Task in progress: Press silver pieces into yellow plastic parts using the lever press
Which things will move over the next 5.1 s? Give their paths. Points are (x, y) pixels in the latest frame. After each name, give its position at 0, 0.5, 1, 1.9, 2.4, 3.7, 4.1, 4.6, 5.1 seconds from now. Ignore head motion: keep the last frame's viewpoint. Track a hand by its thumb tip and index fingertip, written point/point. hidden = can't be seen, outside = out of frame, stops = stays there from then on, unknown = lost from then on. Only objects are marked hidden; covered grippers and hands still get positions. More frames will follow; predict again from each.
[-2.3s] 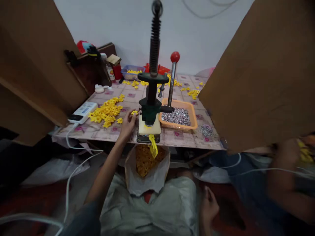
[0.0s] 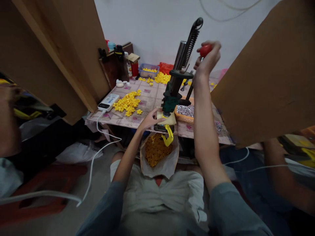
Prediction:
press lever with red ball knob: (205, 50) (196, 58) stops
yellow plastic flower: (163, 117) (163, 118) (163, 118) (162, 127) hidden hidden hidden hidden hidden
yellow plastic flower: hidden hidden (151, 106) (162, 116) (163, 117) stops
yellow plastic flower: hidden hidden hidden hidden hidden hidden (153, 108) (156, 109) (161, 113)
left hand: (166, 120)/(163, 110) (144, 113)/(141, 109) (151, 103)/(152, 103) (164, 119)/(163, 115) (164, 119)/(164, 115) (147, 112)/(147, 104) (153, 107)/(154, 104) (158, 111)/(157, 110) (162, 116)/(160, 107)
right hand: (221, 41)/(201, 45) (189, 99)/(186, 102) (181, 109)/(182, 106) (166, 119)/(165, 120) (213, 67)/(206, 64) (181, 113)/(182, 115) (186, 110)/(185, 113) (172, 115)/(170, 117) (168, 119)/(166, 120)

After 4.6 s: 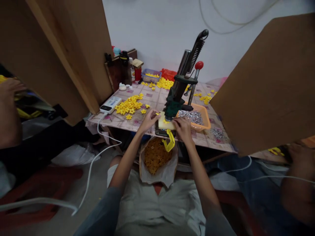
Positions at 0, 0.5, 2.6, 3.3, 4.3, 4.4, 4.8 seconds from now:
press lever with red ball knob: (199, 66) (199, 66) (199, 66) (199, 66) (199, 66) (203, 73) (223, 110)
yellow plastic flower: (157, 113) (162, 118) (165, 122) (165, 122) hidden hidden hidden
yellow plastic flower: hidden hidden (156, 112) (162, 117) (165, 120) stops
left hand: (160, 115)/(158, 114) (164, 120)/(161, 111) (158, 113)/(158, 110) (163, 119)/(161, 116) (166, 124)/(164, 110) (165, 122)/(162, 108) (152, 109)/(151, 106)

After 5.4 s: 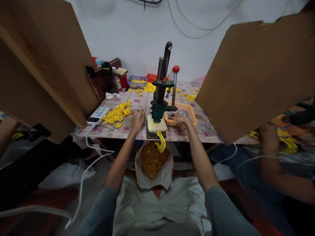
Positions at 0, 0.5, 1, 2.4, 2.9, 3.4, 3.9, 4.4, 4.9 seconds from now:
yellow plastic flower: (154, 123) (154, 123) (156, 130) hidden hidden hidden hidden hidden hidden
yellow plastic flower: (145, 116) (150, 119) (151, 124) (153, 124) (153, 124) (153, 124) (153, 124) (153, 124) hidden
yellow plastic flower: hidden hidden hidden hidden (141, 118) (146, 117) (147, 117) (150, 119) (152, 121)
left hand: (144, 114)/(145, 112) (151, 121)/(151, 117) (153, 126)/(152, 123) (122, 124)/(118, 122) (140, 114)/(144, 116) (148, 117)/(148, 117) (149, 118)/(150, 116) (150, 118)/(152, 117) (151, 119)/(153, 115)
right hand: (168, 119)/(170, 121) (170, 114)/(169, 115) (158, 126)/(156, 127) (178, 100)/(174, 105) (170, 117)/(173, 120) (174, 112)/(174, 114) (166, 121)/(166, 122) (160, 122)/(159, 123) (160, 123)/(158, 124)

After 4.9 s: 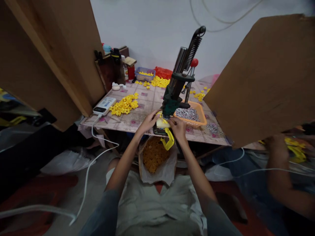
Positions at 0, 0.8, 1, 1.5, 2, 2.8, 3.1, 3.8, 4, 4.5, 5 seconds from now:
press lever with red ball knob: (194, 63) (194, 63) (194, 63) (223, 98) (195, 63) (195, 63) (195, 63) (195, 63) (219, 72) (195, 63) (195, 63)
yellow plastic flower: (161, 116) (162, 121) (163, 120) (162, 120) (162, 120) (162, 120) (162, 125) hidden hidden hidden hidden
yellow plastic flower: hidden hidden hidden hidden hidden (159, 115) (162, 119) stops
left hand: (160, 114)/(163, 111) (165, 125)/(164, 120) (165, 122)/(163, 118) (133, 110)/(129, 103) (132, 111)/(128, 108) (161, 117)/(161, 113) (162, 121)/(162, 117) (163, 122)/(162, 118) (146, 111)/(146, 108) (128, 113)/(127, 111) (139, 112)/(140, 110)
right hand: (169, 119)/(167, 120) (170, 123)/(165, 122) (210, 88)/(198, 83) (225, 92)/(201, 100) (178, 115)/(178, 117) (176, 114)/(174, 116) (168, 123)/(165, 123) (205, 68)/(192, 72) (218, 74)/(199, 88) (180, 111)/(180, 115) unknown

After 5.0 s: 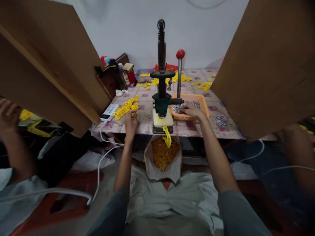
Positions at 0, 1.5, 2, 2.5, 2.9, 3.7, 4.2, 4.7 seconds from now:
press lever with red ball knob: (180, 54) (193, 79) (223, 89) (182, 53) stops
yellow plastic flower: (133, 114) (159, 119) (161, 118) (161, 118) (161, 118) (158, 136) hidden hidden
yellow plastic flower: hidden hidden hidden (147, 110) (153, 110) (162, 120) stops
left hand: (137, 113)/(138, 112) (161, 122)/(162, 116) (140, 113)/(137, 108) (147, 112)/(148, 110) (154, 111)/(155, 109) (161, 124)/(160, 119) (162, 124)/(160, 119) (163, 121)/(161, 116)

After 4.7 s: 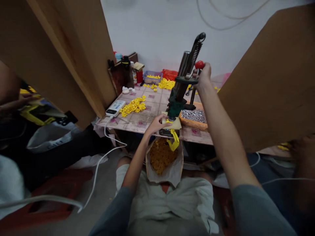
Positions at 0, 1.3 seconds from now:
left hand: (172, 124)/(168, 119) (155, 111)/(153, 108)
right hand: (210, 51)/(194, 63) (187, 116)/(189, 119)

